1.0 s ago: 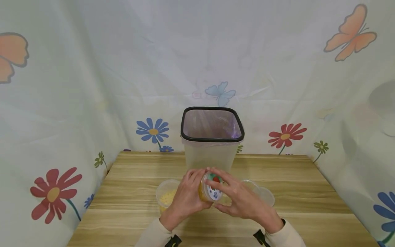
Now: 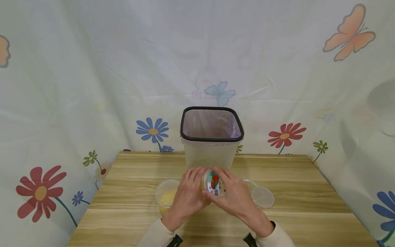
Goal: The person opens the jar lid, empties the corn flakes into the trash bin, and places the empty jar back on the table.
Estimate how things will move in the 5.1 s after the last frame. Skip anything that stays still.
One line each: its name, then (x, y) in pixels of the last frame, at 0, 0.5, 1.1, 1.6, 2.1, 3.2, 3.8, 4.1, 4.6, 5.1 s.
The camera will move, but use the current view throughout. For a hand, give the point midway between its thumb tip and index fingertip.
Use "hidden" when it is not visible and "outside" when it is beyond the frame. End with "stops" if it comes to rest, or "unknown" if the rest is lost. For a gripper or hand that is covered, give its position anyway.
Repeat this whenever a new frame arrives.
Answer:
small clear plastic jar: (202, 185) (202, 183) (201, 183) (202, 183) (202, 184) (203, 184) (203, 184) (202, 183) (201, 182) (197, 178)
round jar lid with tomato label: (214, 183) (212, 182) (212, 181) (214, 181) (214, 182) (216, 181) (215, 182) (214, 181) (217, 180) (221, 182)
left hand: (212, 181) (211, 180) (212, 180) (213, 179) (213, 180) (214, 180) (212, 180) (212, 181) (209, 179) (202, 174)
right hand: (209, 179) (209, 183) (210, 182) (212, 174) (211, 181) (212, 175) (210, 181) (209, 182) (212, 181) (217, 181)

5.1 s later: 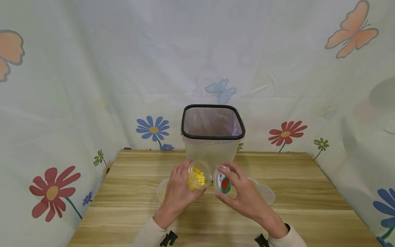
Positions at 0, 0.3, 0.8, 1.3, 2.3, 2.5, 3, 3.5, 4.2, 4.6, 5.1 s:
small clear plastic jar: (198, 176) (195, 174) (194, 174) (194, 174) (193, 174) (193, 174) (191, 172) (188, 167) (184, 152) (184, 145) (186, 136)
round jar lid with tomato label: (223, 180) (223, 186) (221, 196) (219, 200) (221, 204) stops
left hand: (203, 173) (200, 172) (199, 171) (198, 171) (198, 171) (198, 171) (196, 169) (192, 164) (189, 151) (189, 144) (191, 135)
right hand: (219, 180) (219, 185) (216, 194) (214, 200) (218, 205) (217, 204) (212, 200) (213, 193) (217, 168) (221, 152) (228, 133)

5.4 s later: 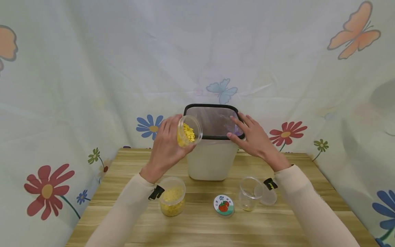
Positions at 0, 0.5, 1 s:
small clear plastic jar: (188, 132) (187, 127) (186, 124)
left hand: (192, 131) (190, 126) (190, 122)
right hand: (232, 126) (235, 118) (239, 117)

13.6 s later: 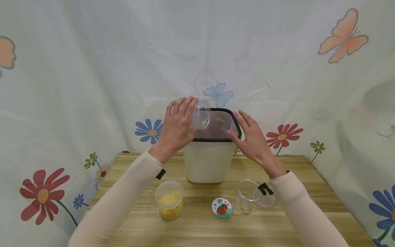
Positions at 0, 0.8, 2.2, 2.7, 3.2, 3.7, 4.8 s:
small clear plastic jar: hidden (193, 130) (188, 165) (192, 173) (196, 179) (200, 182) (204, 188)

